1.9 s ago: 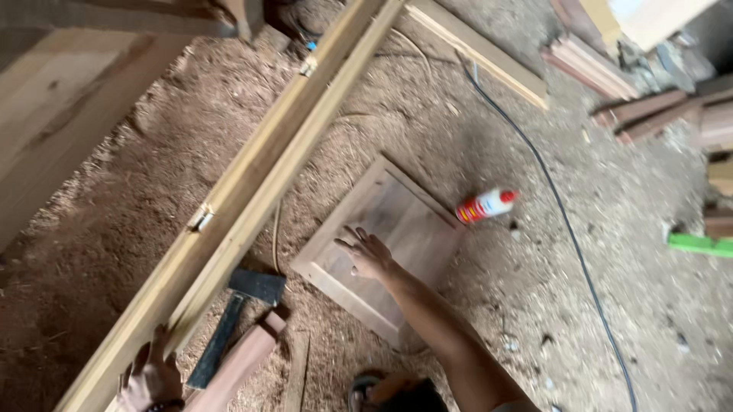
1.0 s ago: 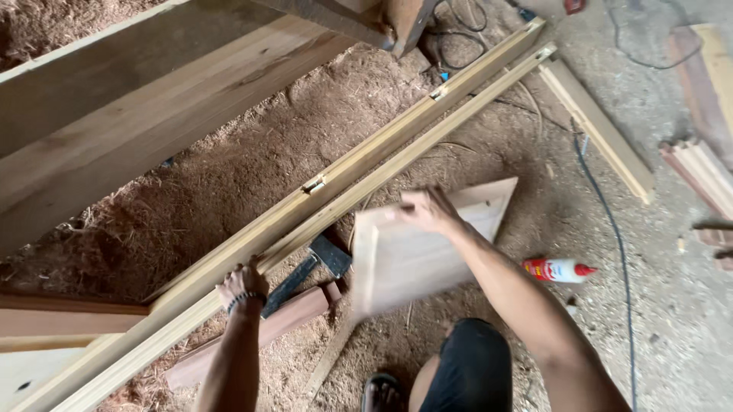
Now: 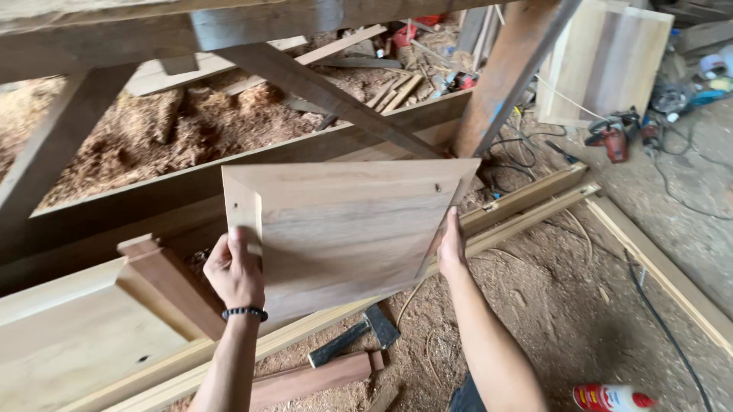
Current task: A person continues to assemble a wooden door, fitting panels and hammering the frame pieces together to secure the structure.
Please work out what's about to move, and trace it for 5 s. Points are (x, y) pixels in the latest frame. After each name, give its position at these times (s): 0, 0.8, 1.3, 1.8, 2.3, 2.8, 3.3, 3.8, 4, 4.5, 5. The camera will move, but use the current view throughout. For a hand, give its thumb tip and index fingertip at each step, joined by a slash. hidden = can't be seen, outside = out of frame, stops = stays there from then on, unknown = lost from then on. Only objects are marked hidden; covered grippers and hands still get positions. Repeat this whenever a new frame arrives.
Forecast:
pinkish wooden door panel with dark streak: (344, 232) (323, 210) (314, 225) (316, 229) (427, 225) (379, 217) (316, 225) (301, 236) (302, 238) (294, 238) (286, 248)
left hand: (238, 235)/(256, 257) (204, 208)/(204, 202) (203, 223)/(184, 202) (188, 242)/(170, 242) (298, 266)/(325, 293) (282, 230)/(288, 245) (211, 244)/(187, 217) (191, 244)/(173, 239) (194, 251)/(178, 241) (178, 245)/(179, 245) (172, 256)/(173, 250)
right hand: (449, 203)/(451, 213) (441, 197)/(450, 198) (422, 206)/(433, 208) (429, 199)/(428, 194) (557, 177)/(507, 184) (477, 235)/(480, 216) (414, 210)/(411, 206) (395, 223)/(398, 222) (389, 220)/(401, 211) (381, 221)/(383, 224) (378, 220)/(379, 225)

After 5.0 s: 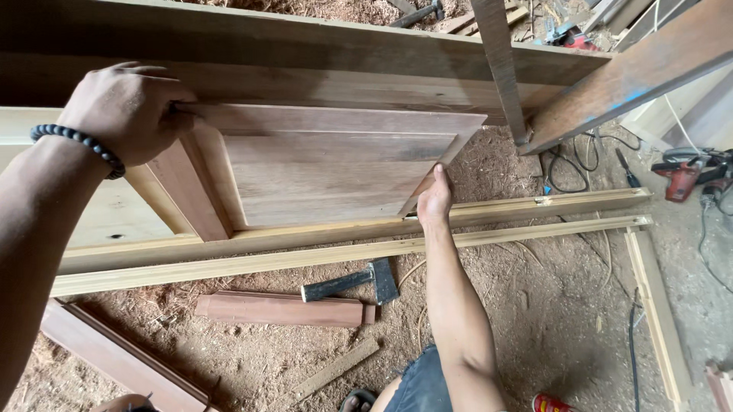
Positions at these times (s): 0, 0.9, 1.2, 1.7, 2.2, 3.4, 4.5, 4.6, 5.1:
pinkish wooden door panel with dark streak: (332, 166) (335, 169) (334, 168) (333, 170) (296, 176) (334, 182) (342, 177) stops
black-handled hatchet: (361, 280) (361, 280) (361, 280) (363, 286) (333, 140) (451, 122) (451, 223) (443, 223) (567, 79)
left hand: (187, 122)/(190, 115) (210, 128)/(189, 135) (239, 146)/(204, 124) (232, 142)/(196, 126) (213, 131)/(209, 124) (227, 141)/(203, 141) (325, 161)/(312, 126) stops
right hand: (440, 170)/(438, 176) (431, 180)/(438, 177) (371, 258)/(393, 247) (350, 285)/(353, 285) (303, 189)/(322, 162) (460, 174)/(459, 144) (435, 244)/(436, 239) (425, 242)/(426, 240) (527, 123)/(556, 75)

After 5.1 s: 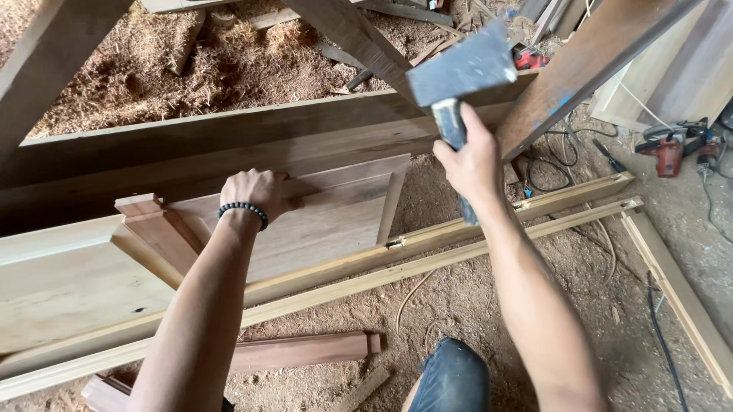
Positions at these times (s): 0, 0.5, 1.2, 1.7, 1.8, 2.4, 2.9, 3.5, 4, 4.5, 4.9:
pinkish wooden door panel with dark streak: (309, 220) (301, 230) (286, 231) (310, 227) (310, 227) (310, 220) (314, 221) (312, 221) (310, 219) (304, 215) (311, 217)
black-handled hatchet: (455, 114) (351, 154) (278, 178) (412, 164) (425, 183) (398, 322) (378, 302) stops
reddish wooden rail with tenons: (298, 351) (298, 351) (298, 351) (298, 351) (298, 351) (298, 351) (305, 352) (328, 359) (302, 336) (311, 310) (403, 259)
left hand: (301, 213)/(286, 186) (305, 207)/(291, 189) (204, 217)/(205, 208) (247, 228)/(234, 193) (295, 216)/(282, 189) (335, 200)/(312, 173) (335, 188)/(322, 189) (344, 194)/(337, 181) (317, 192)/(331, 177) (329, 178)/(340, 181) (338, 187)/(333, 183)
right hand: (441, 150)/(454, 110) (374, 197)/(360, 170) (310, 213)/(292, 189) (425, 206)/(422, 174) (421, 219)/(426, 203) (386, 313)/(392, 321) (321, 371)/(327, 333) (325, 351)/(324, 362) (320, 333)/(336, 337) (354, 329)/(334, 319) (401, 309)/(397, 279)

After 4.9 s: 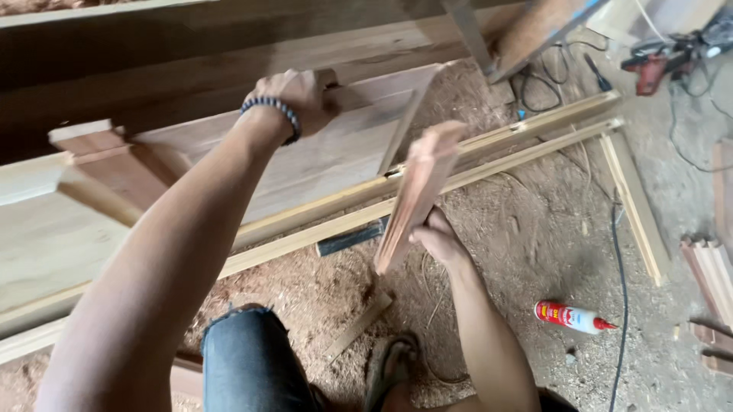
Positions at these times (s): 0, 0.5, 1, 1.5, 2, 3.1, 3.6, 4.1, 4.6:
pinkish wooden door panel with dark streak: (315, 149) (301, 146) (330, 137) (332, 139) (290, 147) (288, 161) (290, 161) (287, 154) (295, 155)
black-handled hatchet: (355, 237) (355, 237) (355, 237) (355, 237) (378, 232) outside outside (473, 5) (471, 148)
reddish wooden rail with tenons: (418, 195) (472, 110) (445, 90) (452, 93) (440, 101) (432, 111) (426, 118) stops
left hand: (344, 110)/(334, 104) (438, 92)/(421, 69) (462, 91)/(442, 72) (483, 85)/(454, 51) (459, 76)/(433, 62) (439, 86)/(420, 79) (428, 104)/(409, 85) (435, 102)/(412, 86) (440, 99)/(415, 84)
right hand: (411, 246)/(406, 215) (453, 135)/(451, 134) (440, 115)/(440, 127) (432, 122)/(424, 123) (382, 231)/(379, 235) (580, 34)/(601, 10) (522, 43)/(522, 14) (503, 70)/(505, 49) (461, 161)/(463, 163)

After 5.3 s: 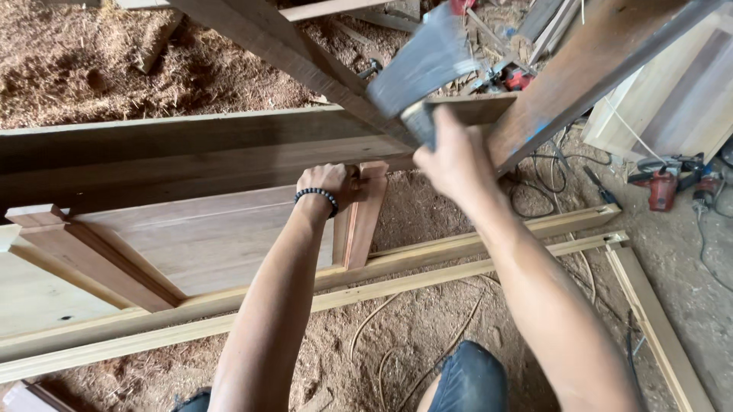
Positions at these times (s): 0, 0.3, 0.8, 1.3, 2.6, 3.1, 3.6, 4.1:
pinkish wooden door panel with dark streak: (218, 240) (213, 237) (212, 235) (214, 241) (228, 236) (243, 219) stops
black-handled hatchet: (421, 97) (393, 125) (395, 132) (390, 144) (383, 150) (393, 149) (241, 253) outside
reddish wooden rail with tenons: (364, 217) (365, 217) (366, 212) (368, 216) (359, 218) (330, 229) stops
left hand: (372, 200)/(356, 188) (370, 199)/(356, 186) (369, 199)/(357, 184) (369, 202)/(351, 185) (378, 197)/(358, 176) (251, 181)/(235, 168) (48, 213)/(73, 204) outside
right hand: (424, 170)/(426, 149) (410, 175)/(412, 154) (410, 188)/(410, 165) (412, 190)/(408, 166) (414, 193)/(418, 170) (415, 179)/(412, 161) (237, 181)/(243, 179) outside

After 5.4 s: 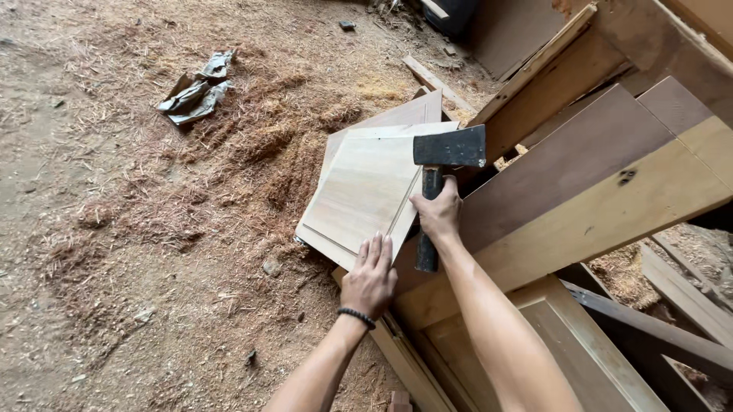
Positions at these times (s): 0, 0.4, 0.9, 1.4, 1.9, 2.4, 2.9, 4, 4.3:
black-handled hatchet: (438, 174) (428, 197) (438, 320) outside outside outside outside (472, 296) (475, 289)
pale raised wooden door panel: (366, 192) (372, 212) (389, 226) (545, 273) outside outside outside hidden hidden
light pinkish wooden door panel: (407, 112) (407, 112) (407, 112) (407, 112) (407, 112) (407, 112) (407, 112) (376, 179) (373, 199)
left hand: (394, 274)/(389, 244) (341, 252)/(337, 270) (353, 277)/(348, 296) (442, 289)/(436, 305) outside outside (605, 405)/(598, 406) (371, 273)/(368, 229) (343, 276)/(348, 242)
right hand: (419, 202)/(438, 191) (421, 228)/(436, 211) (451, 323)/(454, 320) outside outside outside outside (503, 305)/(497, 273) (482, 314)/(480, 294)

